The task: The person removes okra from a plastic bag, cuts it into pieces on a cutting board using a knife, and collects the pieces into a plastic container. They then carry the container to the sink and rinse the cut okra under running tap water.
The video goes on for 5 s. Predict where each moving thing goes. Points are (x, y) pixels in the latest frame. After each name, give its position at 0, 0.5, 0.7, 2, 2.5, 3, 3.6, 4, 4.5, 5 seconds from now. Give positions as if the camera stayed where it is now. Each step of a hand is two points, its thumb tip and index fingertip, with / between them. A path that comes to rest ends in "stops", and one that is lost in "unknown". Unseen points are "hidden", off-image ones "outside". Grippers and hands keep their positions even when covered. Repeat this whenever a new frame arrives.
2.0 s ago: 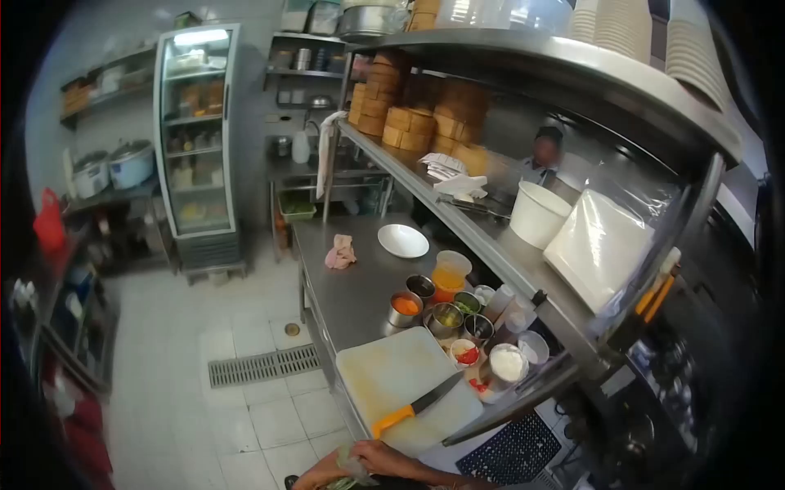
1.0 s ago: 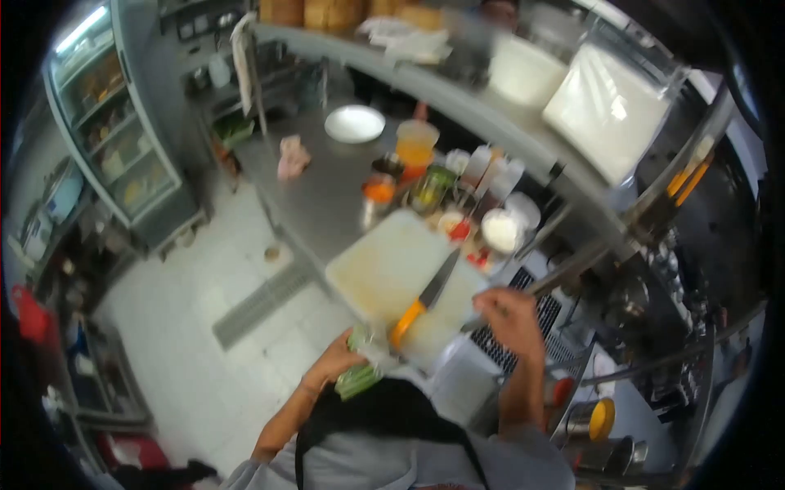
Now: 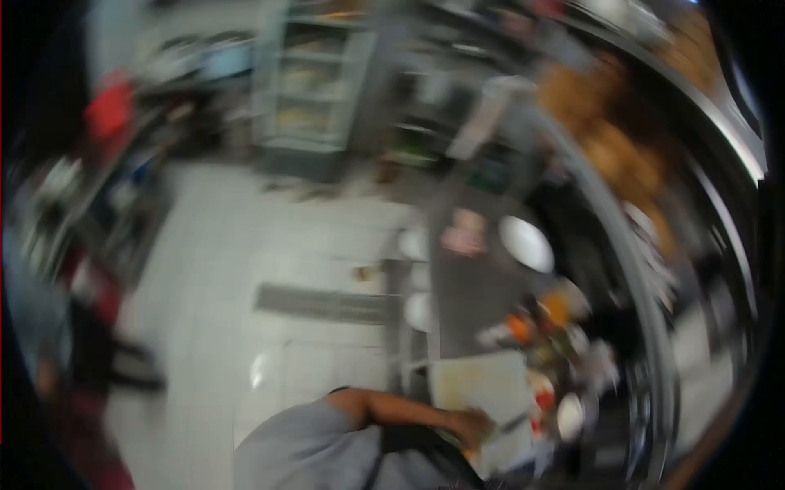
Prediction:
clear plastic bag of okra: (476, 432) (468, 431) (468, 431) (468, 431) (468, 431) (468, 431) (482, 434) (489, 407) (508, 413) (499, 404)
clear plastic container: hidden hidden (679, 334) hidden hidden (504, 463) (517, 448) stops

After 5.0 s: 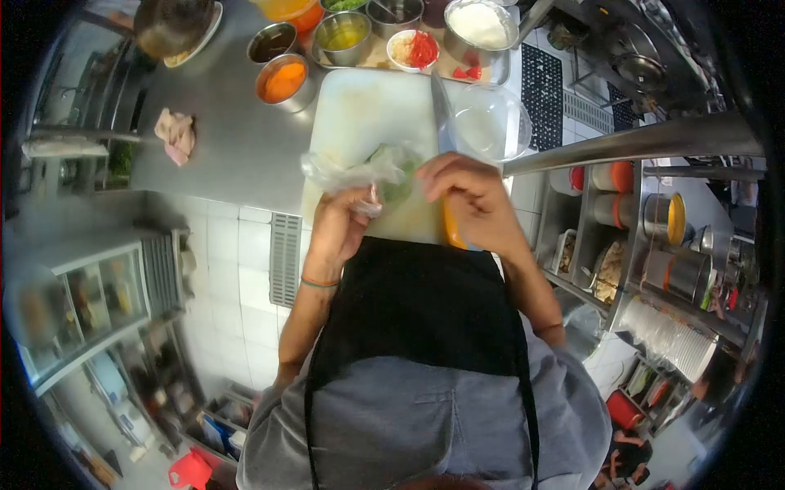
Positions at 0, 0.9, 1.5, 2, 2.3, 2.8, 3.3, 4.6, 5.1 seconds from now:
clear plastic bag of okra: (374, 174) (384, 176) (365, 191) (366, 194) (376, 185) (383, 179) (366, 182) (364, 98) (364, 98)
bunch of green okra pods: hidden hidden hidden (375, 207) (361, 189) (398, 185) (392, 186) (391, 178) (389, 170)
left hand: (361, 185)/(366, 175) (341, 181)/(338, 185) (333, 202)/(319, 169) (339, 232)/(319, 185) (376, 229)/(337, 180) (354, 186)/(364, 167) (334, 185)/(341, 169) (374, 166)/(372, 147) (358, 168)/(362, 151)
right hand: (447, 192)/(425, 192) (397, 197)/(384, 195) (386, 189)/(376, 181) (390, 200)/(381, 190) (373, 184)/(370, 179) (411, 182)/(403, 173) (414, 187)/(400, 175) (422, 190)/(410, 169) (452, 224)/(469, 189)

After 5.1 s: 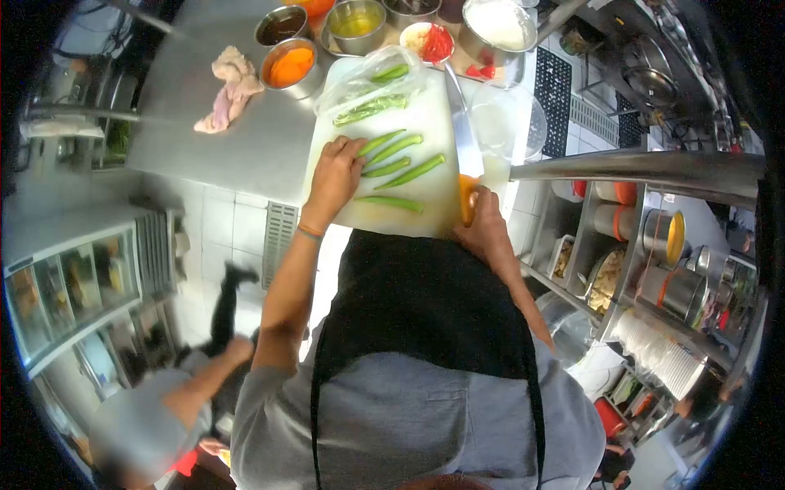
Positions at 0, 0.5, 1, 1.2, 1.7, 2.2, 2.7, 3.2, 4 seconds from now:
knife with orange handle: (466, 149) (472, 166) (468, 164) (467, 164) (470, 160) (468, 149) stops
bunch of green okra pods: (395, 165) (408, 165) (406, 175) (404, 174) (398, 173) (404, 167) (415, 168) (413, 168) (402, 187)
left hand: (362, 161)/(368, 144) (380, 143)/(384, 133) (409, 141)/(408, 138) (383, 127)/(385, 122) (348, 198)/(355, 183) (395, 173)/(393, 155) (418, 189)/(417, 159) (415, 200)/(409, 168) (426, 205)/(405, 153)
right hand: (454, 225)/(475, 191) (474, 232)/(483, 192) (471, 230)/(480, 192) (471, 228)/(480, 191) (473, 212)/(473, 189) (446, 173)/(438, 163) (435, 182)/(440, 146) (437, 172)/(421, 138) (422, 195)/(414, 143)

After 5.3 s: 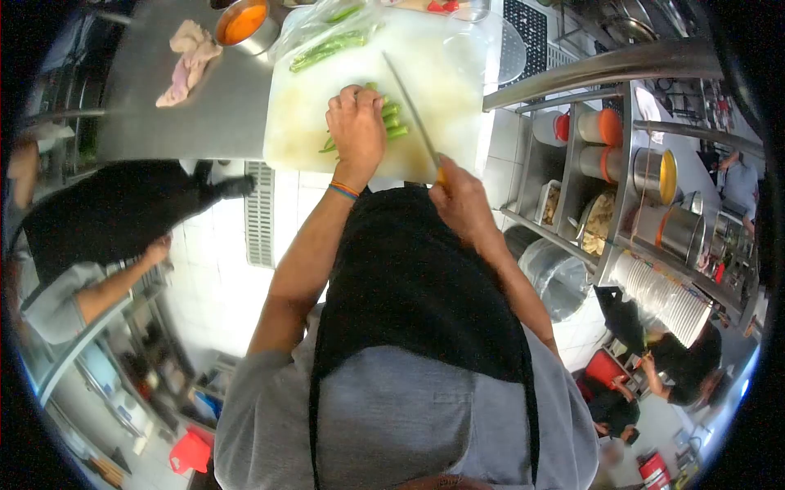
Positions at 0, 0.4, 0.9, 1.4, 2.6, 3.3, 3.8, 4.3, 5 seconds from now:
knife with orange handle: (421, 129) (412, 130) (406, 139) (395, 117) (370, 146) (307, 163) (323, 167) (376, 157) (361, 150)
bunch of green okra pods: (383, 121) (380, 123) (377, 126) (374, 120) (359, 121) stops
left hand: (378, 104)/(376, 98) (374, 105)/(371, 100) (372, 109)/(369, 100) (373, 107)/(371, 101) (272, 145)/(293, 127) (239, 150)/(274, 135) (232, 149)/(263, 129) (341, 165)/(330, 145) (335, 160)/(333, 150)
right hand: (437, 186)/(439, 154) (433, 184)/(440, 166) (430, 194)/(439, 191) (418, 164)/(426, 161) (394, 203)/(409, 202) (357, 199)/(367, 197) (369, 198)/(381, 193) (403, 204)/(417, 207) (385, 192)/(400, 192)

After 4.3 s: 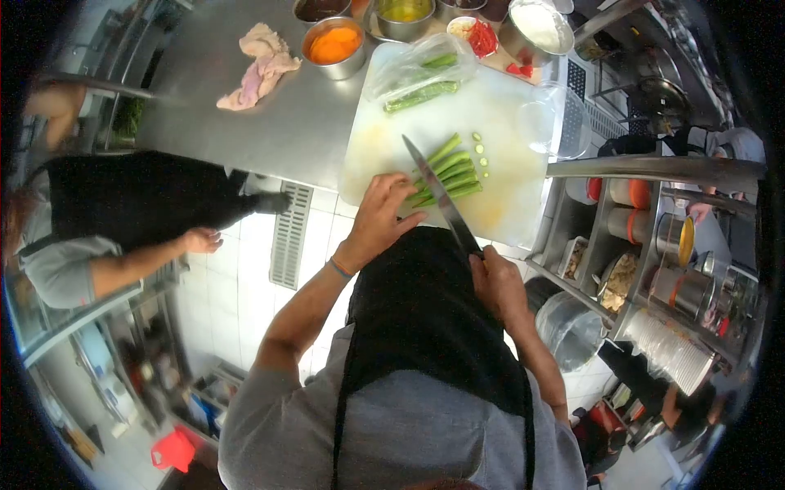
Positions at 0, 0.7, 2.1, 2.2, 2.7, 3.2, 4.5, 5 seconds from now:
knife with orange handle: (448, 208) (427, 197) (533, 336) (555, 336) (546, 287) (493, 209) (445, 194) (475, 186)
bunch of green okra pods: (449, 174) (442, 173) (459, 174) (459, 174) (467, 181) (455, 175) (445, 170) (452, 168)
left hand: (420, 213)/(414, 193) (413, 206)/(413, 196) (525, 322)/(530, 315) (554, 354)/(568, 335) (466, 201)/(454, 149) (464, 199)/(443, 148) (430, 203)/(427, 185) (447, 189)/(439, 163)
right hand: (473, 258)/(484, 262) (453, 243)/(466, 245) (530, 368)/(525, 370) (538, 371)/(534, 369) (538, 327)/(541, 327) (500, 263)/(508, 267) (468, 231)/(478, 231) (501, 226)/(509, 228)

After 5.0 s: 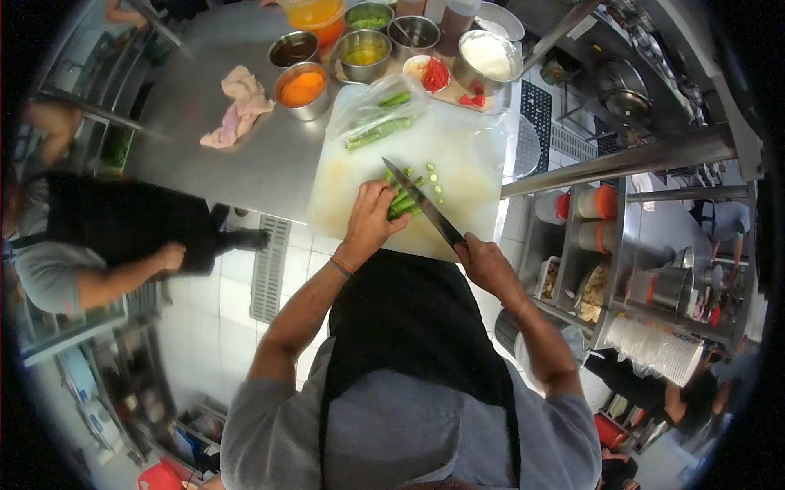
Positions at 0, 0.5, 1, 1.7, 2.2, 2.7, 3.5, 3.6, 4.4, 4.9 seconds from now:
knife with orange handle: (432, 212) (409, 189) (427, 212) (430, 224) (464, 211) (461, 288) (467, 255) (505, 247) (474, 282) (453, 258)
bunch of green okra pods: (405, 196) (412, 197) (426, 204) (426, 204) (426, 204) (410, 193) (451, 165) (512, 149) (480, 144) (480, 144)
left hand: (405, 216)/(395, 193) (404, 220)/(398, 195) (365, 156)/(406, 158) (373, 170)/(413, 175) (386, 209)/(357, 174) (424, 219)/(409, 185) (464, 162)/(454, 156) (521, 151)/(511, 142) (436, 187)/(424, 163) (423, 184)/(416, 174)
right hand: (458, 247)/(467, 248) (435, 223)/(445, 222) (457, 262)/(469, 261) (462, 265)/(474, 265) (479, 263)/(486, 267) (476, 311)/(479, 323) (472, 268)/(464, 274) (506, 270)/(498, 281) (486, 304)/(487, 315) (460, 268)/(462, 280)

